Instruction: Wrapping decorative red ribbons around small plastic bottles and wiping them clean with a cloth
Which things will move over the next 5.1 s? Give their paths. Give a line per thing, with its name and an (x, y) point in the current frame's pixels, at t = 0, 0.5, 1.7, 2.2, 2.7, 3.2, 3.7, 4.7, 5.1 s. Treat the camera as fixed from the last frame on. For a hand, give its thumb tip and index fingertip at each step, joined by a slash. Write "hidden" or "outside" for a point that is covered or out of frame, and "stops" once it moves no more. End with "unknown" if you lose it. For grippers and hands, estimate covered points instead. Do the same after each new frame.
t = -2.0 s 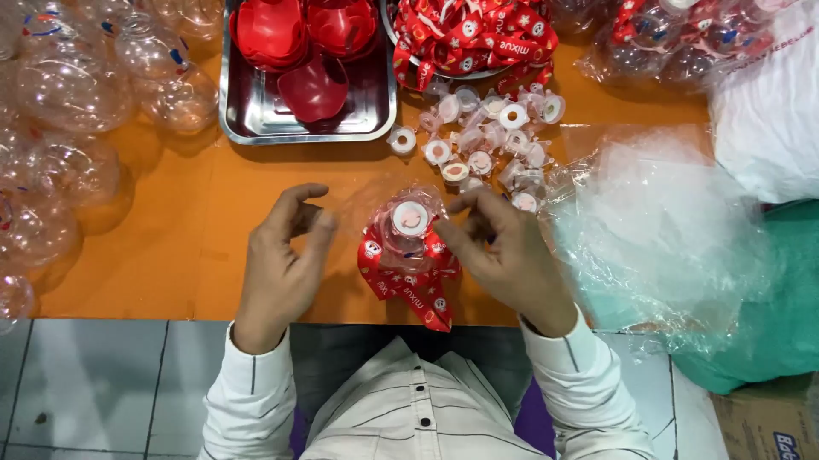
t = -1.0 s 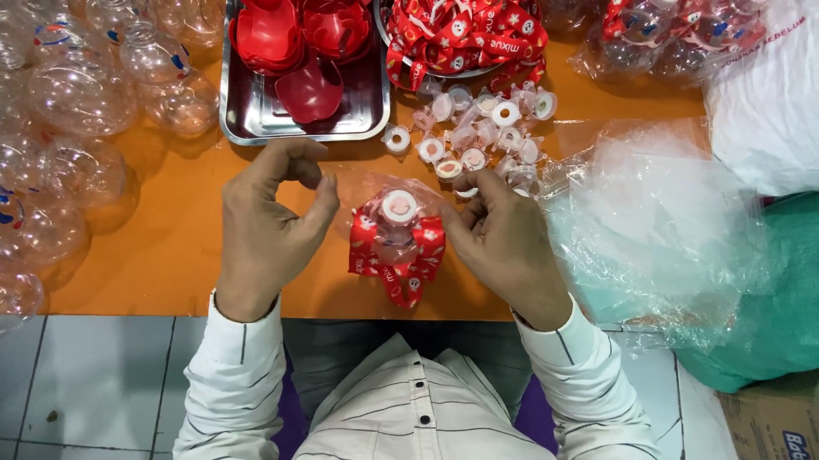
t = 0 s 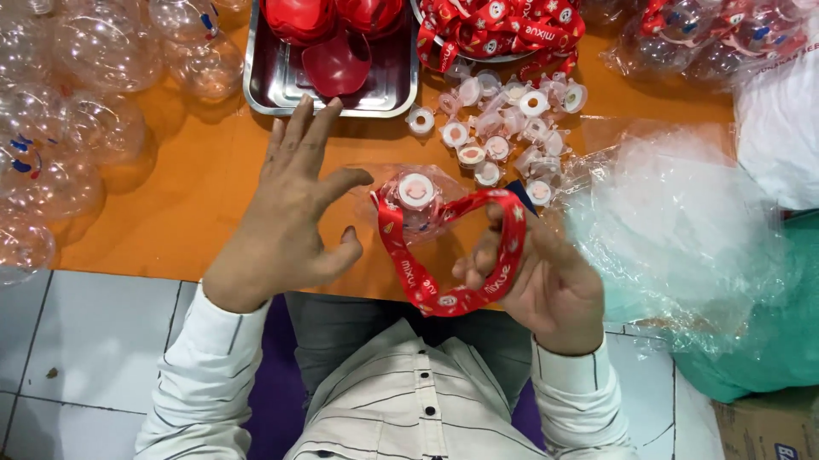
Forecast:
clear white-capped bottle in a plastic bag: (415, 207) (415, 207) (381, 246) (389, 216) (390, 228) (394, 227) (395, 230) (392, 225) (391, 224)
red printed ribbon strap: (450, 262) (487, 223) (375, 191) (430, 225) (390, 191) (400, 192) (400, 198) (411, 202) (406, 205)
left hand: (357, 230)/(371, 184) (329, 187)/(359, 181) (339, 148)/(344, 137) (376, 248)/(357, 257) (349, 200)/(343, 202) (377, 189)/(365, 174) (398, 198)/(383, 172) (364, 170)/(365, 187) (366, 183)/(360, 193)
right hand: (537, 232)/(489, 222) (596, 234)/(500, 107) (405, 244)/(385, 195) (471, 229)/(441, 189) (400, 186)/(412, 189) (418, 203)/(407, 167) (410, 195)/(410, 193) (412, 182)/(413, 168) (413, 181)/(412, 181)

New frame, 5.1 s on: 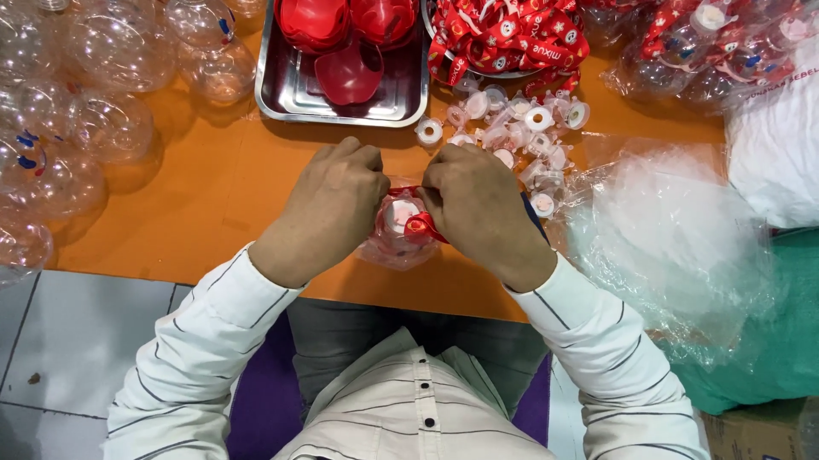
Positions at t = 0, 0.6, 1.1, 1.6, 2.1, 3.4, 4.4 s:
clear white-capped bottle in a plastic bag: (401, 231) (405, 228) (405, 221) (412, 223) (421, 217) (416, 220) (413, 211)
red printed ribbon strap: (416, 213) (419, 207) (379, 198) (383, 191) (409, 187) (427, 214) (412, 200)
left hand: (377, 190)/(371, 200) (399, 237)/(391, 212) (411, 243)/(416, 254) (404, 241)/(404, 248) (407, 248)/(412, 243) (404, 248)/(410, 253) (422, 264)/(444, 238)
right hand: (424, 190)/(423, 190) (430, 256)/(414, 211) (410, 211)/(411, 216) (423, 246)/(433, 236) (437, 241)/(415, 225) (474, 261)/(482, 212) (450, 233)/(437, 197)

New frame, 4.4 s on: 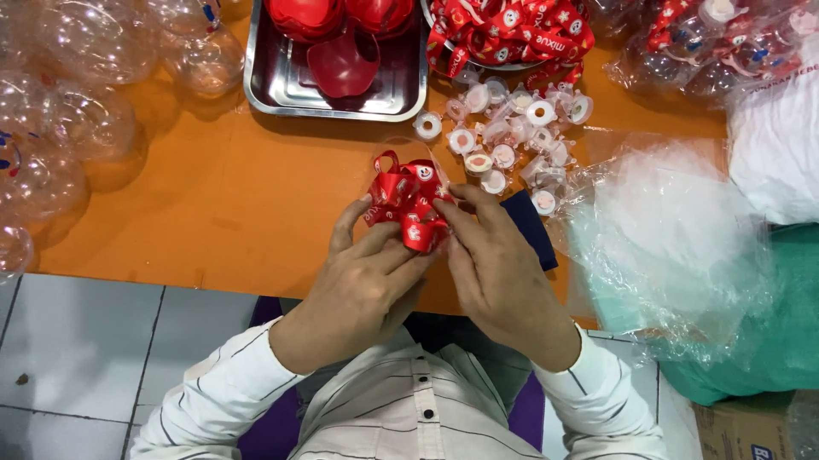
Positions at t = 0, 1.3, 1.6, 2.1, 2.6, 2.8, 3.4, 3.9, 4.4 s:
clear white-capped bottle in a plastic bag: (412, 215) (424, 226) (425, 220) (433, 216) stops
red printed ribbon strap: (411, 203) (429, 208) (428, 202) (444, 195) (438, 193) (435, 195) (424, 203) stops
left hand: (422, 269)/(444, 243) (404, 229)/(411, 167) (380, 206)/(413, 174) (422, 180)/(426, 177) (409, 167)/(410, 159) (407, 170)/(412, 162) (400, 174)/(407, 175) (412, 162)/(428, 157) (410, 165)/(429, 153)
right hand: (451, 238)/(436, 199) (445, 229)/(459, 173) (459, 215)/(453, 200) (480, 198)/(481, 183) (469, 192)/(474, 181) (465, 201)/(470, 176) (463, 182)/(475, 186) (460, 163)/(464, 172) (465, 175)/(449, 162)

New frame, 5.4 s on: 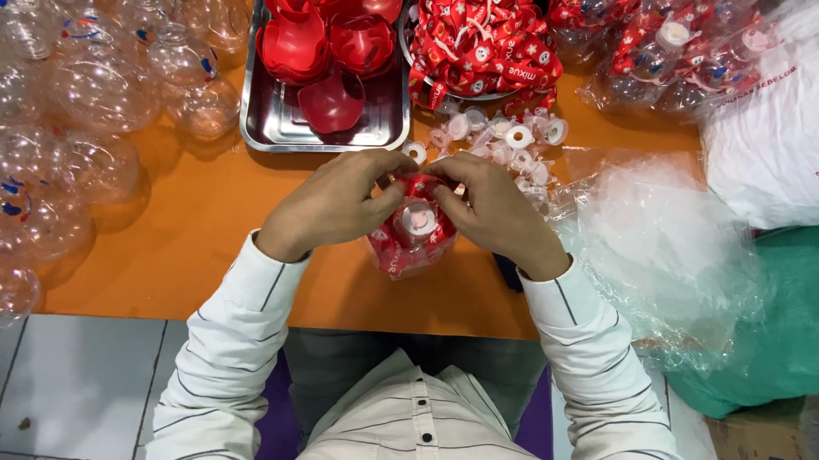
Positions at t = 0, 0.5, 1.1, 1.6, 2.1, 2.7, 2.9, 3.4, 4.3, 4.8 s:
clear white-capped bottle in a plastic bag: (413, 233) (414, 234) (411, 238) (414, 239) (412, 231) (412, 225) (395, 241) (416, 241) stops
red printed ribbon strap: (413, 221) (411, 234) (398, 230) (399, 235) (391, 230) (405, 213) (388, 244) (416, 248) (424, 249) (417, 252)
left hand: (400, 189)/(416, 177) (395, 199)/(412, 184) (362, 231)/(362, 215) (371, 237)/(353, 213) (360, 242)/(363, 223) (369, 239)/(374, 212) (360, 243)/(368, 209) (400, 214)/(390, 189) (407, 221)/(393, 189) (403, 220)/(398, 190)
right hand: (435, 188)/(419, 180) (445, 202)/(430, 185) (453, 216)/(442, 199) (440, 225)/(434, 200) (391, 279)/(371, 252) (378, 277)/(371, 243) (380, 278)/(376, 256) (400, 277)/(418, 201) (442, 285)/(445, 222) (432, 287)/(433, 275)

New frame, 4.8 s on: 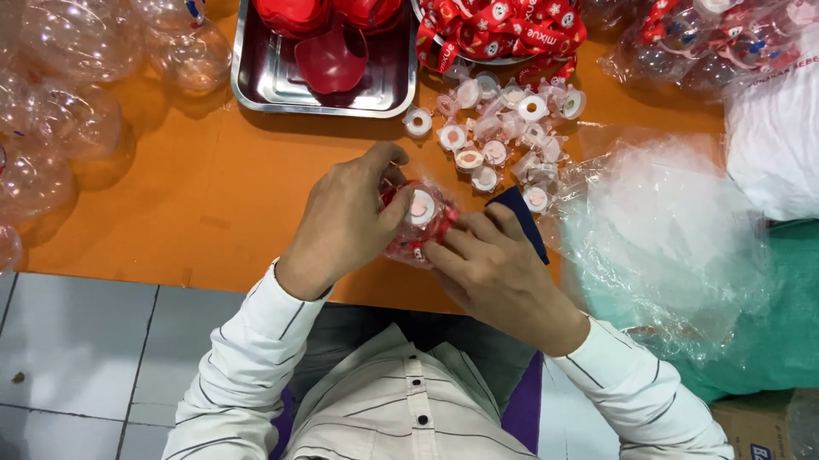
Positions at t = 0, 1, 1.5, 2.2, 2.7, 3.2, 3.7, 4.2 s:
red printed ribbon strap: (417, 227) (406, 223) (408, 221) (404, 217) (405, 218) (409, 216) (403, 209) (402, 220)
left hand: (403, 192)/(399, 159) (395, 251)/(366, 188) (399, 215)/(382, 190) (393, 246)/(397, 242) (379, 257)/(378, 248) (368, 242)/(373, 233) (387, 260)/(372, 216) (370, 235)/(359, 224)
right hand: (431, 265)/(432, 252) (423, 264)/(431, 260) (448, 248)/(460, 242) (443, 260)/(446, 228) (452, 250)/(430, 211) (450, 243)/(438, 195) (450, 241)/(440, 208) (451, 233)/(464, 220)

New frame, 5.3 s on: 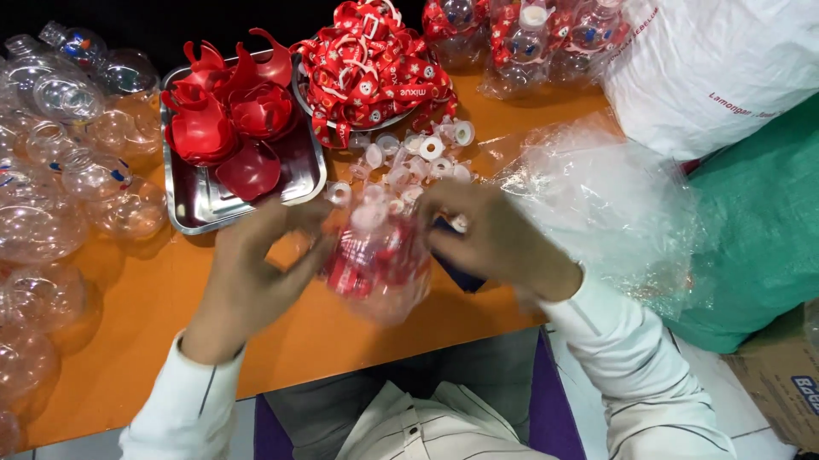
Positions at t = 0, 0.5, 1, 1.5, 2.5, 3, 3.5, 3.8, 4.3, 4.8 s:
clear white-capped bottle in a plastic bag: (380, 259) (504, 32) (487, 55) (481, 62) (461, 71) stops
red printed ribbon strap: (377, 256) (503, 36) (486, 63) (479, 70) (458, 73) stops
left hand: (332, 239)/(331, 214) (486, 1)/(469, 5) (462, 35)/(455, 34) (458, 64)/(467, 25) unknown
right hand: (423, 234)/(419, 228) (478, 97)/(522, 30) (469, 102)/(508, 59) (457, 110)/(497, 70) (480, 201)/(491, 164) (369, 331)/(367, 322) (365, 322)/(365, 318) (360, 321)/(369, 313) (303, 294)/(322, 298) (277, 296)/(284, 297)

